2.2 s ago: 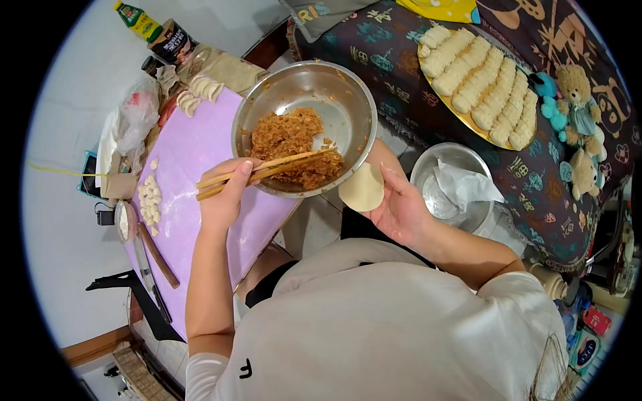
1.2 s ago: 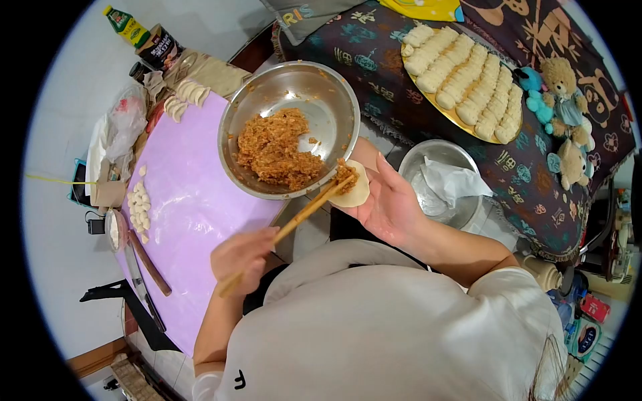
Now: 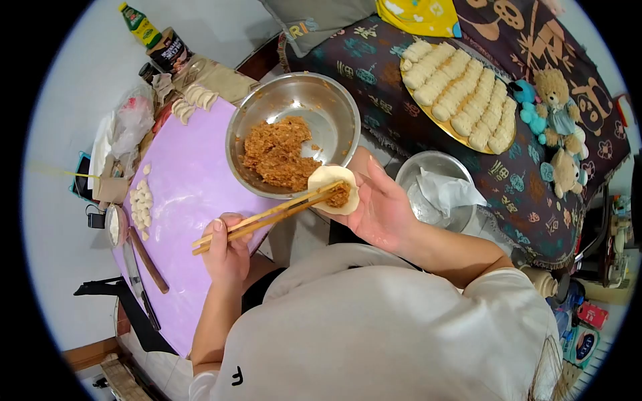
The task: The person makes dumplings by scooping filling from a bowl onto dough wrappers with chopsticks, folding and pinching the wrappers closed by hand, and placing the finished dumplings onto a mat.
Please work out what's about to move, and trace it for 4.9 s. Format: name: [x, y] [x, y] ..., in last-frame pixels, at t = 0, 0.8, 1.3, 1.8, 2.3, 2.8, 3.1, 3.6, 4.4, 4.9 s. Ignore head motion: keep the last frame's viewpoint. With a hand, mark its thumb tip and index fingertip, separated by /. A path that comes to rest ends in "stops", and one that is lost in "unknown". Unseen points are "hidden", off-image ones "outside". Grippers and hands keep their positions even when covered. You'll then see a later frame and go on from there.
pair of wooden chopsticks: [269, 217] [214, 202] [214, 193] [217, 186] [218, 174] stops
dumpling wrapper: [334, 190] [276, 172] [284, 168] [291, 165] [278, 168] [231, 224] [232, 226] [222, 224] [221, 238] [222, 242]
left hand: [213, 221]/[233, 221] [158, 201]/[176, 202] [158, 191]/[176, 195] [161, 185]/[176, 187] [206, 195]/[211, 194] [234, 239]/[225, 231] [230, 238]/[213, 206] [231, 235]/[210, 212] [232, 248]/[220, 221] [237, 250]/[224, 221]
right hand: [371, 157]/[323, 167] [318, 125]/[265, 147] unknown

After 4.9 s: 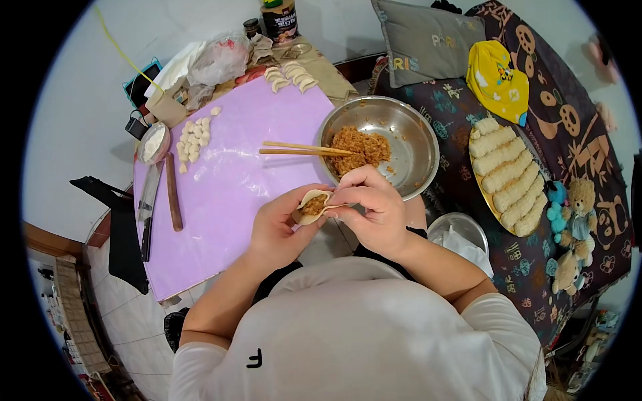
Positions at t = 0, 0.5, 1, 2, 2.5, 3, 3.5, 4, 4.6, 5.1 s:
dumpling wrapper: [315, 206] [317, 206] [321, 210] [326, 216] [326, 215] [318, 229] [323, 222] [325, 216] [334, 222] [336, 222]
left hand: [322, 219]/[326, 189] [321, 217]/[326, 188] [324, 219]/[325, 188] [324, 223]/[329, 192] [336, 229]/[337, 184] [327, 226]/[336, 201] [319, 236]/[334, 196] [313, 221]/[331, 189] [317, 208]/[343, 182] [319, 206]/[344, 185]
right hand: [333, 211]/[333, 200] [330, 216]/[333, 202] [336, 215]/[339, 207] [328, 224]/[326, 217] [329, 220]/[325, 217] [318, 229]/[316, 222] [323, 225]/[319, 216] [336, 218]/[332, 212] [340, 214]/[340, 206] [340, 211]/[336, 203]

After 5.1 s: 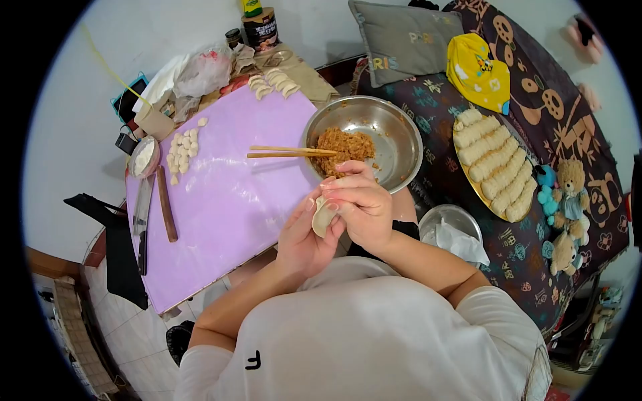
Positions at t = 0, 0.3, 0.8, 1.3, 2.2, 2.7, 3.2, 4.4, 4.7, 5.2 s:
dumpling wrapper: [324, 217] [315, 222] [281, 236] [278, 232] [271, 226] [253, 218] [263, 190] [241, 85] stops
left hand: [307, 202]/[329, 180] [300, 197]/[325, 186] [266, 191]/[313, 197] [248, 195]/[297, 187] [260, 208]/[282, 188] [257, 216]/[264, 197] [255, 197]/[257, 185] [242, 90]/[235, 82] [252, 129]/[248, 120] [280, 180]/[277, 165]
right hand: [327, 206]/[323, 198] [321, 216]/[315, 196] [298, 237]/[293, 232] [287, 238]/[281, 237] [286, 222]/[276, 208] [269, 211]/[255, 191] [278, 193]/[275, 186] [280, 191]/[277, 188] [303, 215]/[296, 212] [398, 179]/[391, 172]

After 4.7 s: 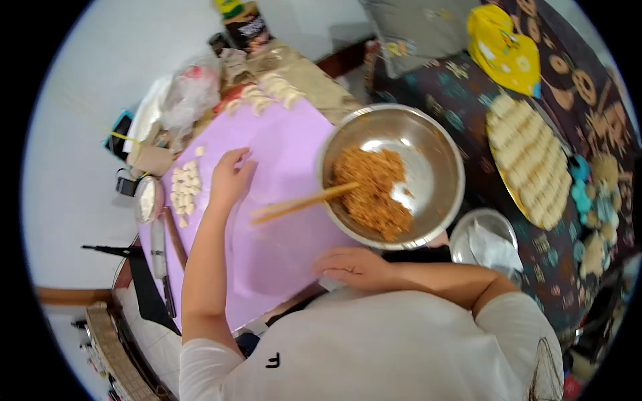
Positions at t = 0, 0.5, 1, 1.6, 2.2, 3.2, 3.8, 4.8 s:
steel bowl of filling: [391, 176] [390, 176] [379, 178] [375, 180] [379, 181] stops
pair of wooden chopsticks: [304, 203] [304, 200] [301, 239] [338, 270] [352, 289] [310, 223] [318, 238] [300, 262]
left hand: [253, 163]/[247, 150] [296, 223]/[289, 205] [301, 220]/[300, 216] [332, 255]/[334, 249] [355, 280]/[355, 273] [307, 211]/[308, 211] [318, 228]/[319, 222] [301, 251]/[301, 247]
right hand: [327, 273]/[318, 269] [435, 220]/[427, 208] [431, 227]/[423, 226] [425, 230]/[415, 227] [430, 226]/[417, 224] [427, 234]/[416, 231] stops

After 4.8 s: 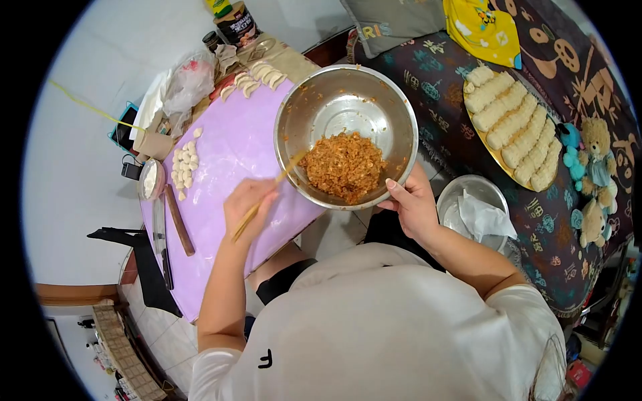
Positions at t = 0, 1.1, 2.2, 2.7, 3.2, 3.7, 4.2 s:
steel bowl of filling: [346, 137] [350, 136] [346, 136] [343, 134] [341, 122] [292, 40] [281, 25]
pair of wooden chopsticks: [269, 195] [327, 209] [262, 132] [253, 163] [288, 187] [240, 56] [240, 56]
left hand: [274, 192]/[273, 188] [324, 215]/[329, 205] [257, 131]/[259, 132] [251, 157]/[255, 163] [303, 186]/[304, 179] [242, 145]/[217, 116] [235, 185]/[231, 171]
right hand: [390, 179]/[379, 179] [390, 176]/[381, 176] [389, 180]/[381, 181] [392, 172]/[384, 172] [390, 161]/[380, 153] [333, 54]/[334, 55] [303, 33]/[302, 35]

